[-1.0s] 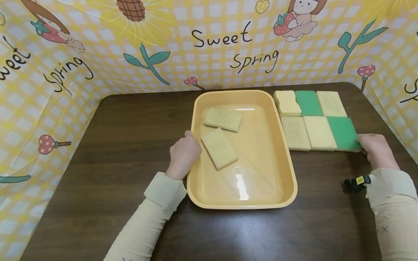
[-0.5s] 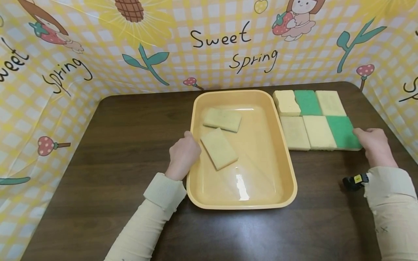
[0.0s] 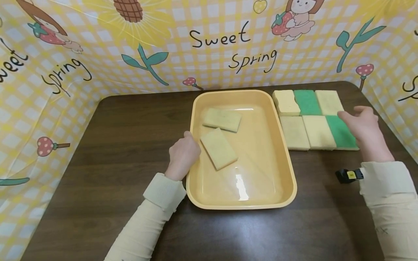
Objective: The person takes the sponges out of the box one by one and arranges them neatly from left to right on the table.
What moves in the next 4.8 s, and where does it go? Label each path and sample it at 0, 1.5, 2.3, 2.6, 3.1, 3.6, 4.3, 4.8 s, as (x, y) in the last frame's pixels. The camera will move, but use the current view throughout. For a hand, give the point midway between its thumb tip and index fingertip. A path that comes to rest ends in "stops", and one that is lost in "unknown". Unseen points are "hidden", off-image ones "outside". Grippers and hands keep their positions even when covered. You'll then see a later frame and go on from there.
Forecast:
right hand: (341, 108) (244, 113) (225, 130) (225, 138) (223, 144) (223, 145) (222, 147) (220, 146)

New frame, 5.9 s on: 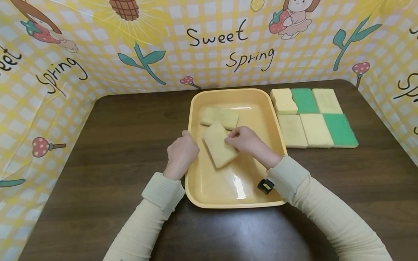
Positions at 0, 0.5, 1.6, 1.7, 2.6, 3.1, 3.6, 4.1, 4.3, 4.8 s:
yellow sponge: (220, 144) (224, 137) (241, 127) (243, 126) (274, 133) (296, 144) (309, 149) (307, 160) (305, 166) (303, 170)
right hand: (221, 140) (226, 136) (244, 128) (246, 127) (277, 133) (300, 143) (314, 149) (312, 161) (309, 166) (305, 171)

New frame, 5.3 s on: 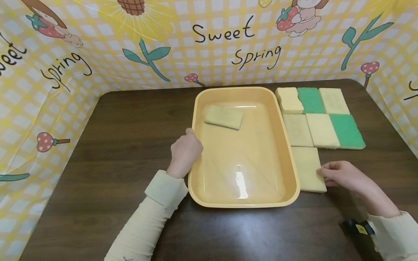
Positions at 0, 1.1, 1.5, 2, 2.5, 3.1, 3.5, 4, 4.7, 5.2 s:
right hand: (310, 170) (310, 169) (310, 170) (313, 165) (313, 149) (289, 128) (269, 116) (247, 106) (235, 106) (233, 112)

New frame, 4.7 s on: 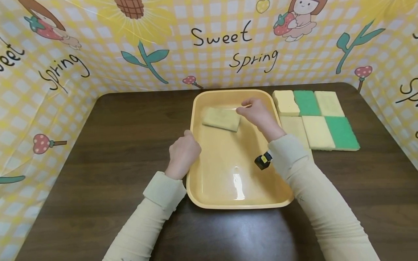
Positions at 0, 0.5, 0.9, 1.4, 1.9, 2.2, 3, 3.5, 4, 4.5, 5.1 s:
yellow sponge with dark backing: (221, 119) (221, 119) (221, 118) (221, 119) (222, 119) (221, 119) (221, 119) (219, 119) (224, 111) (235, 99) (252, 102)
right hand: (233, 108) (231, 114) (230, 114) (230, 116) (230, 120) (229, 119) (226, 118) (221, 120) (225, 110) (236, 99) (254, 100)

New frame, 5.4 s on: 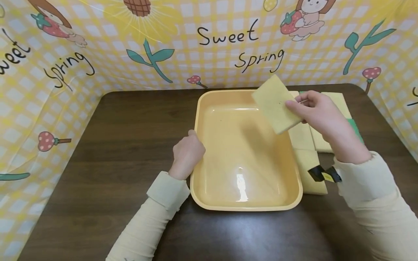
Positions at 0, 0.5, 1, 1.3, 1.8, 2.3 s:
yellow sponge with dark backing: (278, 104) (304, 118) (321, 135) (335, 144) (341, 159) (340, 167)
right hand: (281, 103) (306, 122) (324, 138) (339, 148) (345, 163) (345, 170)

